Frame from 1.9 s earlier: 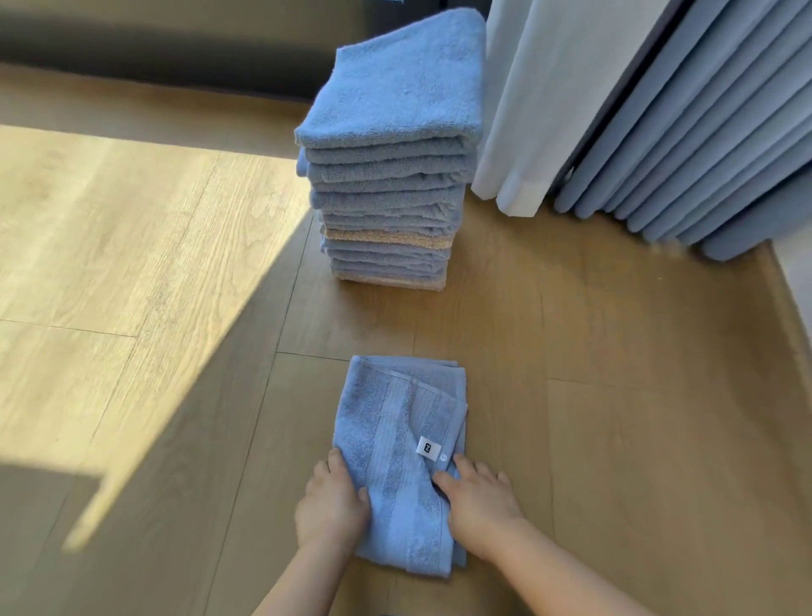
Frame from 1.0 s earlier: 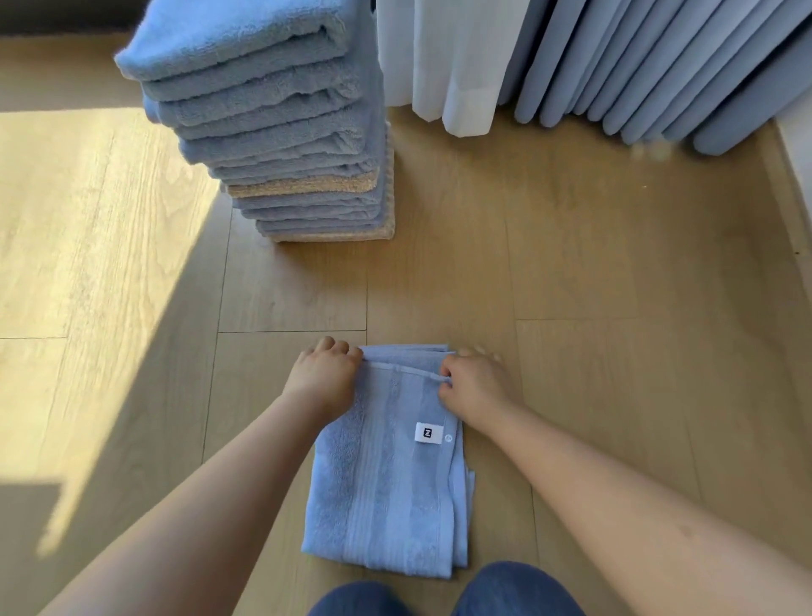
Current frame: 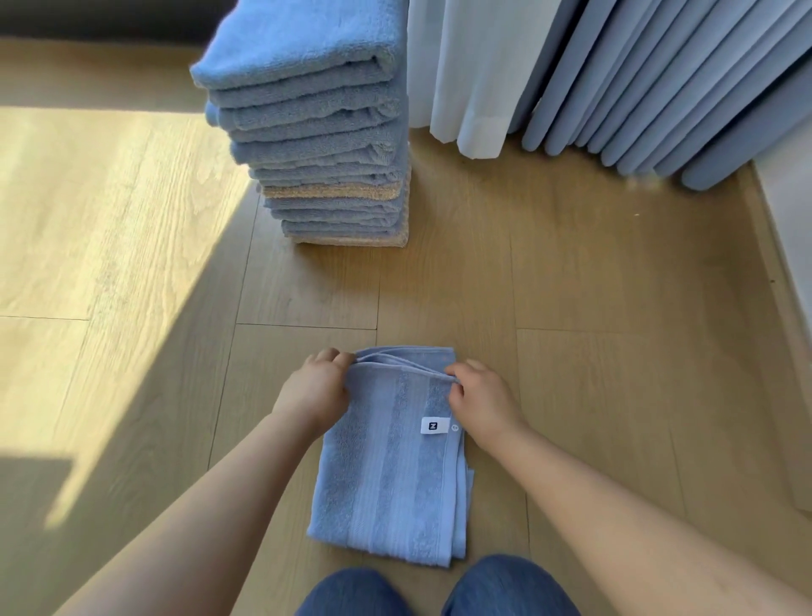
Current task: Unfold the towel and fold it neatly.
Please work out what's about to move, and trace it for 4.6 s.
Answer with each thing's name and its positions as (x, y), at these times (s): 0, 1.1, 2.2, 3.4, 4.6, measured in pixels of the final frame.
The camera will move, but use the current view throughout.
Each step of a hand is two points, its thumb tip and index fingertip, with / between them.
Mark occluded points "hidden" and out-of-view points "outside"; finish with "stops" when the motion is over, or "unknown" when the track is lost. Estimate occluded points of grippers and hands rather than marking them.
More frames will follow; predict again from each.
blue striped towel: (392, 455) (462, 346) (505, 255) (436, 396) (434, 389)
left hand: (337, 379)/(350, 350) (266, 316)/(258, 259) (120, 266)/(153, 246) (293, 338)/(299, 336) (328, 371)/(304, 338)

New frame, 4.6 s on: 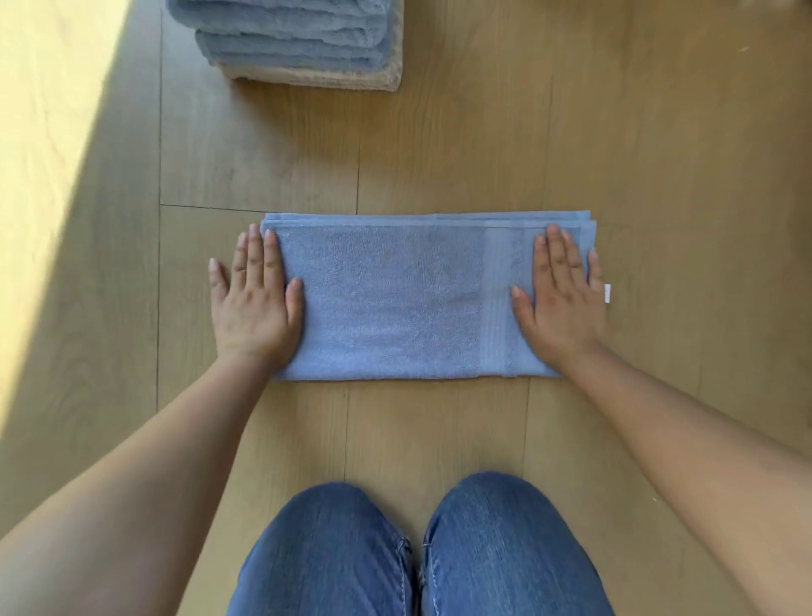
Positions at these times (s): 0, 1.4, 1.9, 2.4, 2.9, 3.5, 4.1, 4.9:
blue striped towel: (429, 297) (487, 317) (448, 344) (404, 333) (409, 324) (409, 327) (413, 363) hidden
left hand: (293, 273)/(259, 228) (581, 418)/(602, 417) (445, 410)/(458, 421) (316, 416)/(330, 389) (393, 324)/(371, 271) (389, 327)/(359, 272) (366, 392)/(355, 376) unknown
right hand: (517, 287)/(546, 235) (626, 246)/(640, 248) (449, 225)/(465, 205) (412, 279)/(413, 236) (415, 304)/(432, 247) (426, 314)/(447, 259) (461, 373)/(486, 307) unknown

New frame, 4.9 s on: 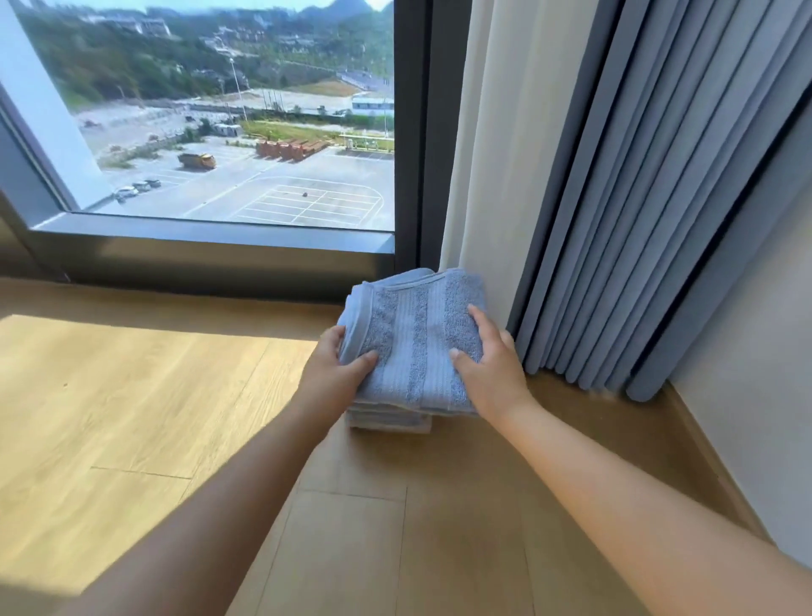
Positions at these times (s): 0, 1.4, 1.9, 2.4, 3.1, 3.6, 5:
blue striped towel: (412, 340) (393, 337) (388, 332) (386, 338) (391, 328) (384, 319) (385, 320)
left hand: (377, 349)/(360, 323) (396, 311)/(379, 306) (393, 325)/(386, 309) (383, 325)/(365, 310) (347, 346)/(342, 357) (334, 347)/(332, 346) (347, 325)/(346, 322)
right hand: (454, 343)/(467, 297) (403, 312)/(415, 289) (391, 340)/(411, 317) (398, 336)/(415, 317) (419, 322)/(436, 321) (414, 319)/(416, 324) (416, 320)/(425, 308)

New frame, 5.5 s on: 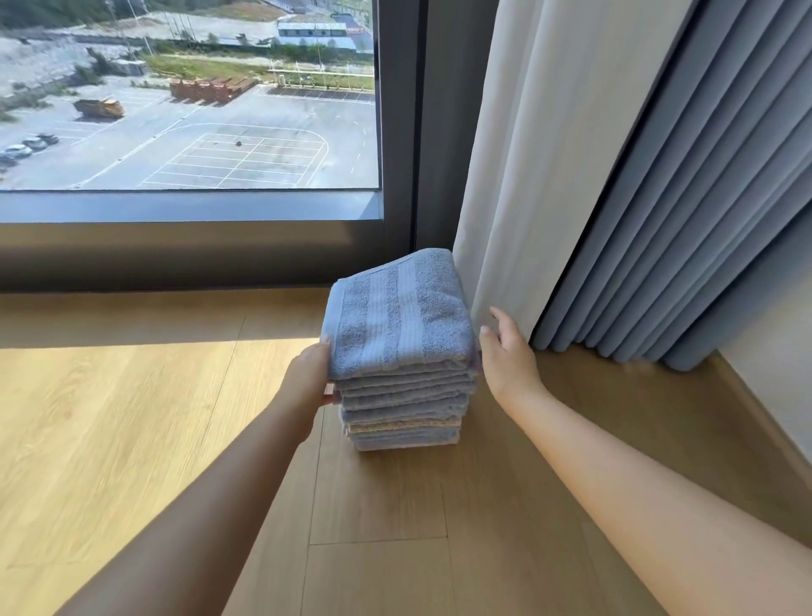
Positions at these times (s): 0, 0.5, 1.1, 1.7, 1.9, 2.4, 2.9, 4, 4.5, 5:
blue striped towel: (398, 314) (396, 316) (396, 316) (399, 308) (399, 306) (346, 315) (281, 317) (252, 320) (252, 315) (276, 327)
stack of folded towels: (403, 404) (403, 404) (402, 403) (404, 395) (402, 395) (351, 407) (292, 409) (251, 422) stops
left hand: (324, 333)/(341, 342) (300, 411)/(309, 413) (357, 456)/(358, 425) (354, 437)/(361, 429) (348, 438)/(354, 434) (310, 443)/(310, 433) (259, 450)/(264, 442) (163, 344)/(192, 354) (196, 330)/(190, 327) (206, 349)/(200, 355)
right hand: (486, 322)/(488, 301) (463, 431)/(473, 403) (450, 453)/(442, 435) (441, 455)/(436, 430) (435, 460)/(432, 436) (393, 464)/(388, 444) (352, 466)/(348, 443) (324, 269)/(328, 288) (298, 284)/(294, 290) (332, 307)/(348, 292)

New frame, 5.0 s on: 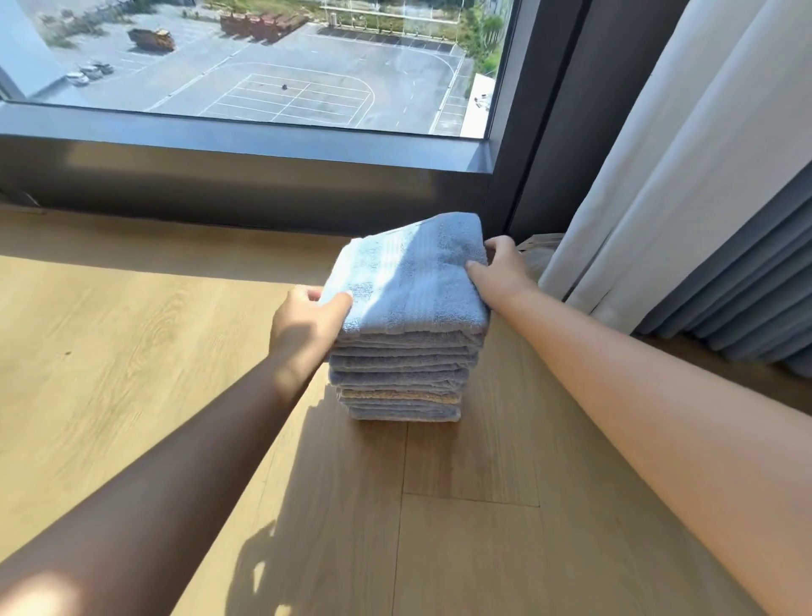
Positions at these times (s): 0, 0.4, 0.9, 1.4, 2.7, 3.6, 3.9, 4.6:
blue striped towel: (409, 276) (415, 293) (415, 287) (409, 281) (412, 271) (420, 240) (422, 218) (407, 168)
stack of folded towels: (403, 371) (403, 371) (403, 371) (403, 371) (401, 359) (407, 323) (409, 293) (398, 233)
left hand: (347, 290)/(334, 295) (387, 300)/(377, 269) (341, 286)/(336, 263) (316, 406)/(303, 388) (372, 388)/(350, 354) (366, 344)/(365, 331) (369, 317)/(368, 304) (362, 261)/(361, 248)
right hand: (471, 261)/(482, 247) (434, 285)/(444, 251) (440, 274)/(447, 244) (472, 419)/(499, 369) (426, 404)/(445, 371) (427, 352)/(449, 328) (427, 327)/(447, 304) (414, 269)/(431, 244)

